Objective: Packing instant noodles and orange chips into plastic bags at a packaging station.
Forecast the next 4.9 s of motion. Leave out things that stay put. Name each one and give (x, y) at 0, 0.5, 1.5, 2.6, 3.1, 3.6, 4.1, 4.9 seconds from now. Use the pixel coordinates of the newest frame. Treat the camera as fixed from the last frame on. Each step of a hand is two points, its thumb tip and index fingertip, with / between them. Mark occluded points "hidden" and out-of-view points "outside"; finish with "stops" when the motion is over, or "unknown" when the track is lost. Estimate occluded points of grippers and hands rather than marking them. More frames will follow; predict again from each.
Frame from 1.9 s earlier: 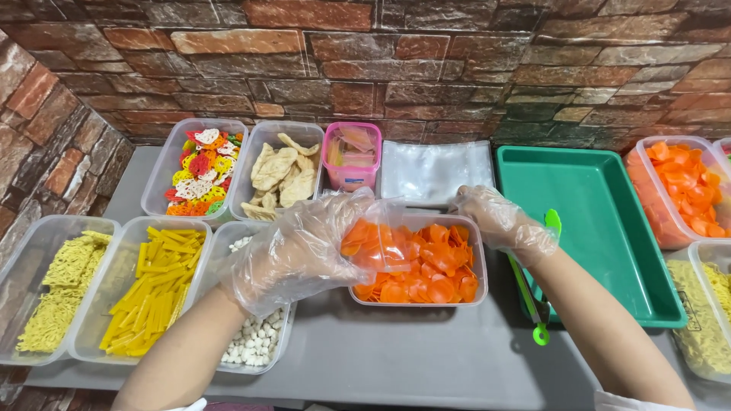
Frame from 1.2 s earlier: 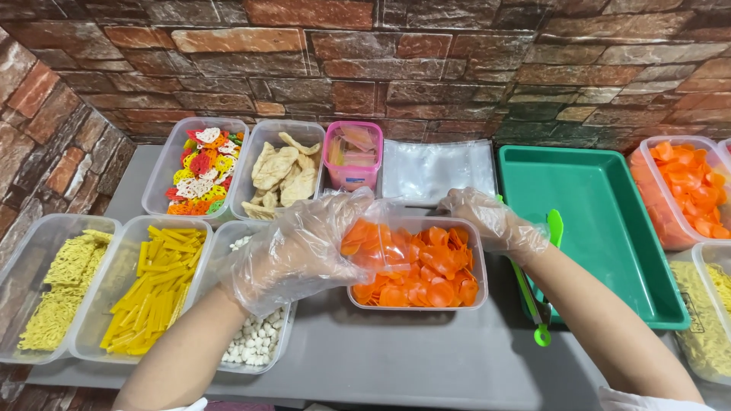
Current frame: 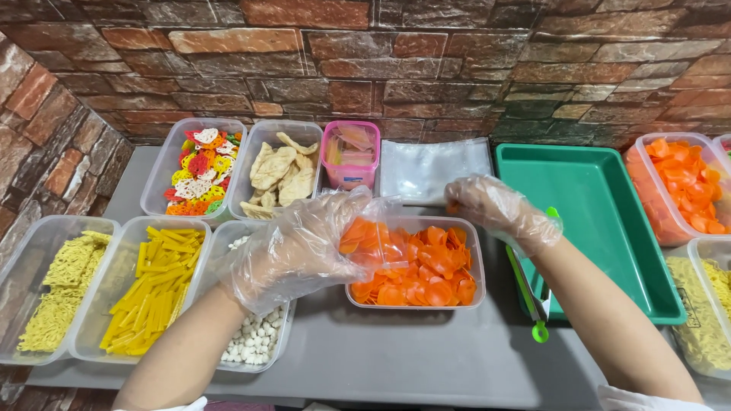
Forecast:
clear zip bag with noodles and orange chips: (369, 239) (371, 241) (417, 188) (404, 162) (404, 162) (423, 163) (403, 170) (405, 161)
single orange chip: (453, 208) (463, 230) hidden hidden hidden hidden hidden hidden
left hand: (377, 289)/(382, 200) (380, 289)/(383, 200) (343, 188)/(376, 160) (371, 183)/(394, 176) (369, 170)/(395, 159) (403, 197)/(409, 162) (427, 200)/(417, 182) (400, 180)/(376, 157)
right hand: (450, 212)/(444, 202) (459, 233)/(455, 226) (483, 146)/(482, 146) (435, 198)/(438, 189) (440, 197)/(444, 192) (445, 188)/(445, 184) (430, 203)/(436, 197) (444, 193)/(457, 184)

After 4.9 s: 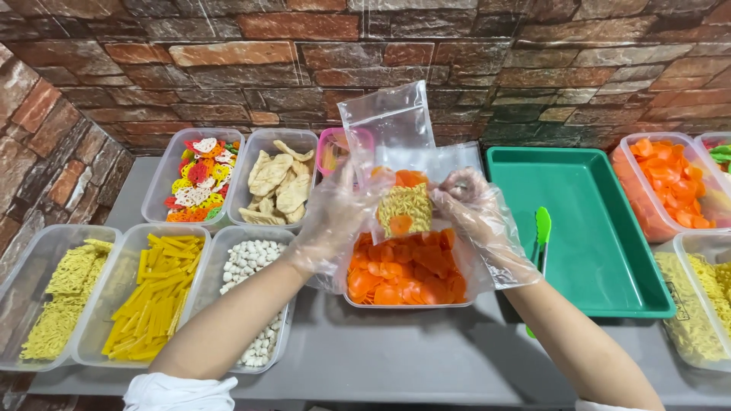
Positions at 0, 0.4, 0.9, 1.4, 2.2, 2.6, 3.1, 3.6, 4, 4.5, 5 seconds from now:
clear zip bag with noodles and orange chips: (395, 163) (392, 145) (396, 146) (407, 165) (415, 163) (401, 159) (371, 148) (375, 148) (370, 143) (363, 136) (379, 145)
left hand: (390, 182)/(368, 161) (428, 200)/(393, 147) (387, 162)/(386, 147) (387, 181)/(397, 156) (405, 201)/(401, 151) (408, 191)/(387, 146) (408, 180)/(382, 161) (400, 178)/(379, 160) (397, 177)/(378, 157) (401, 169)/(375, 147) (401, 182)/(382, 151)
right hand: (432, 193)/(446, 185) (432, 201)/(440, 201) (427, 204)/(435, 192) (444, 206)/(432, 197) (438, 197)/(442, 196) (452, 184)/(440, 183) (433, 199)/(438, 196) (438, 196)/(443, 198) (420, 211)/(429, 211) (422, 214)/(426, 202) (419, 212)/(423, 214)

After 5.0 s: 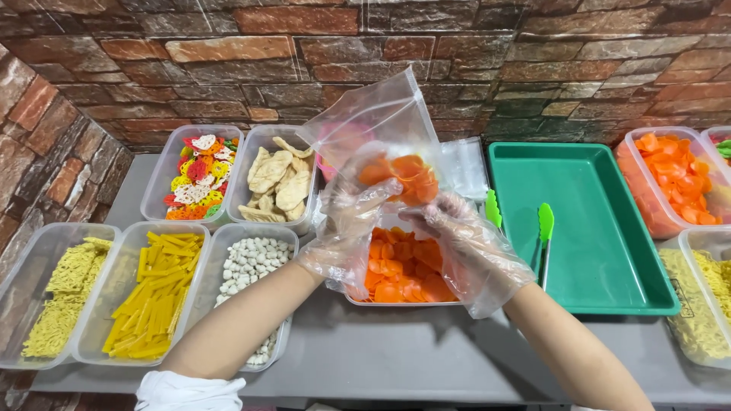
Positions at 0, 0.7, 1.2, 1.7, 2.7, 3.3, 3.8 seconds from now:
clear zip bag with noodles and orange chips: (378, 142) (378, 134) (410, 158) (415, 159) (433, 171) (474, 147) (454, 158)
left hand: (401, 178)/(381, 147) (387, 167)/(372, 138) (384, 175)/(381, 146) (381, 176)/(399, 155) (394, 186)/(405, 169) (359, 241)/(350, 240) (356, 272)/(341, 270)
right hand: (419, 209)/(423, 211) (413, 219)/(423, 206) (440, 207)/(442, 199) (436, 204)/(439, 194) (451, 190)/(446, 177) (487, 172)/(485, 155) (470, 181)/(465, 164)

